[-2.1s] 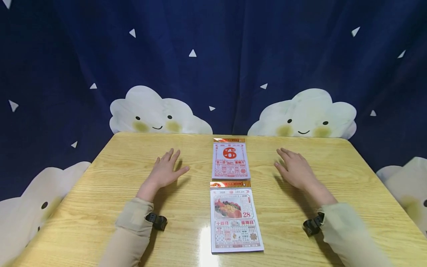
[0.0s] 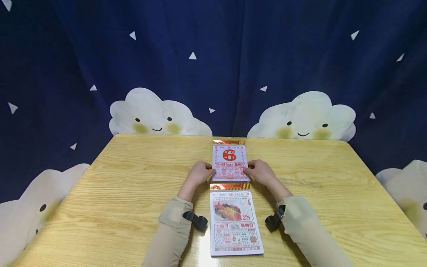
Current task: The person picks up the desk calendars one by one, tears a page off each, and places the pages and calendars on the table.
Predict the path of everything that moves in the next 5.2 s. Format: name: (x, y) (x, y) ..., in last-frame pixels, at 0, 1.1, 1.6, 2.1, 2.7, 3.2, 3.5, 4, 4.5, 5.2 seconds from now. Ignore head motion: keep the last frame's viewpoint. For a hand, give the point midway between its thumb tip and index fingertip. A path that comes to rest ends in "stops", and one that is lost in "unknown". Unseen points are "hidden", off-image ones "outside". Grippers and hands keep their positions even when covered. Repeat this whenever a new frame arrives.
tear-off calendar with large red numerals: (230, 161) (231, 160) (231, 154) (229, 148) (230, 146) (229, 149) stops
calendar page with red 6: (230, 162) (231, 162) (231, 155) (229, 150) stops
left hand: (216, 169) (217, 165) (215, 154) (212, 148) (210, 147) (210, 150) stops
right hand: (246, 167) (248, 164) (248, 157) (247, 152) (249, 149) (251, 151) (251, 149) (242, 156) (232, 177) (232, 173)

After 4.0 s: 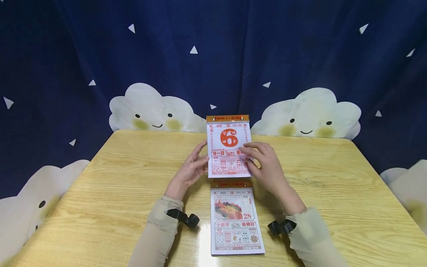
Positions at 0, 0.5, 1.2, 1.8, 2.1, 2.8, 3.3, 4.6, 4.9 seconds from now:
calendar page with red 6: (230, 149) (230, 149) (229, 148) (232, 135) (240, 130) (245, 128) (248, 124) (252, 123) (255, 122)
right hand: (244, 155) (234, 176) (233, 172) (249, 146) (258, 131) (263, 125) (265, 116) (267, 111) (268, 108)

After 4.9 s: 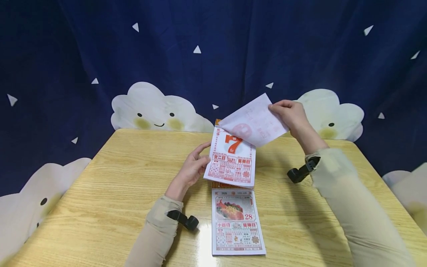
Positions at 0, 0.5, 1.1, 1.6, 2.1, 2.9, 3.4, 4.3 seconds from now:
tear-off calendar with large red numerals: (232, 154) (226, 149) (226, 147) (224, 147) (226, 148) (219, 147) (213, 146) (216, 150)
calendar page with red 6: (257, 122) (254, 118) (254, 118) (259, 114) (262, 114) (271, 108) (281, 112) (282, 125)
left hand: (213, 151) (208, 148) (207, 147) (206, 147) (207, 148) (201, 147) (195, 147) (199, 149)
right hand: (271, 109) (274, 108) (276, 108) (284, 105) (286, 104) (297, 101) (307, 105) (301, 118)

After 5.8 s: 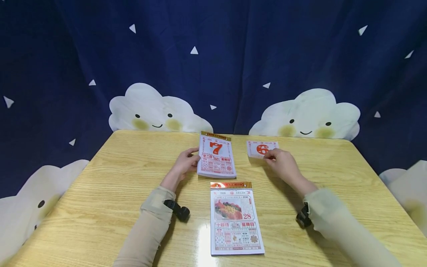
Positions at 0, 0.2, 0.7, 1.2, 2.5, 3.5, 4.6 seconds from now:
tear-off calendar with large red numerals: (216, 155) (216, 155) (219, 155) (219, 155) (205, 147) stops
calendar page with red 6: (262, 151) (262, 152) (263, 156) (264, 158) (272, 163) stops
tear-off calendar with picture and green pages: (236, 218) (236, 218) (236, 218) (236, 218) (236, 218) (235, 217) (228, 191)
calendar page with picture and 28: (236, 220) (236, 220) (236, 220) (236, 220) (236, 220) (235, 219) (228, 194)
left hand: (202, 152) (201, 154) (204, 157) (204, 157) (206, 174) (213, 187) (209, 169)
right hand: (267, 159) (265, 163) (263, 172) (262, 176) (257, 185) (254, 193) (251, 178)

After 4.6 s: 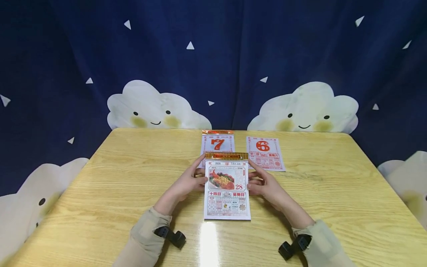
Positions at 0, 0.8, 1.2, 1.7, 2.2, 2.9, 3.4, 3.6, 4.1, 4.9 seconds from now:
tear-off calendar with picture and green pages: (227, 186) (231, 170) (232, 160) (230, 159) stops
calendar page with picture and 28: (227, 189) (231, 173) (232, 163) (230, 162) (229, 161) (230, 157) (230, 156) (230, 155) (229, 151) (245, 141)
left hand: (208, 165) (210, 161) (211, 156) (209, 156) (209, 156) (209, 156) (209, 156) (210, 156) (208, 155) (207, 153)
right hand: (249, 173) (254, 159) (254, 149) (248, 154) (231, 188) (234, 184) (235, 183) (236, 181) (245, 166) (265, 141)

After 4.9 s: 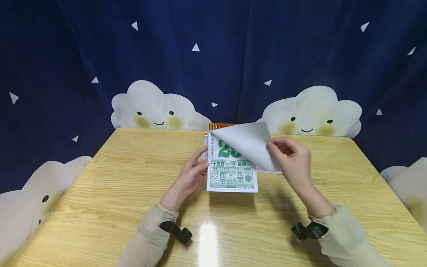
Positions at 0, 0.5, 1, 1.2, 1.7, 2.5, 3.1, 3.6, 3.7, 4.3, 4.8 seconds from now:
calendar page with picture and 28: (249, 143) (253, 142) (255, 137) (255, 132) (255, 131) (252, 130) (249, 132) (247, 137) (247, 137) (246, 137) (251, 137)
right hand: (270, 143) (274, 141) (277, 129) (275, 123) (273, 118) (269, 120) (262, 121) (258, 125) (257, 125) (259, 124) (267, 124)

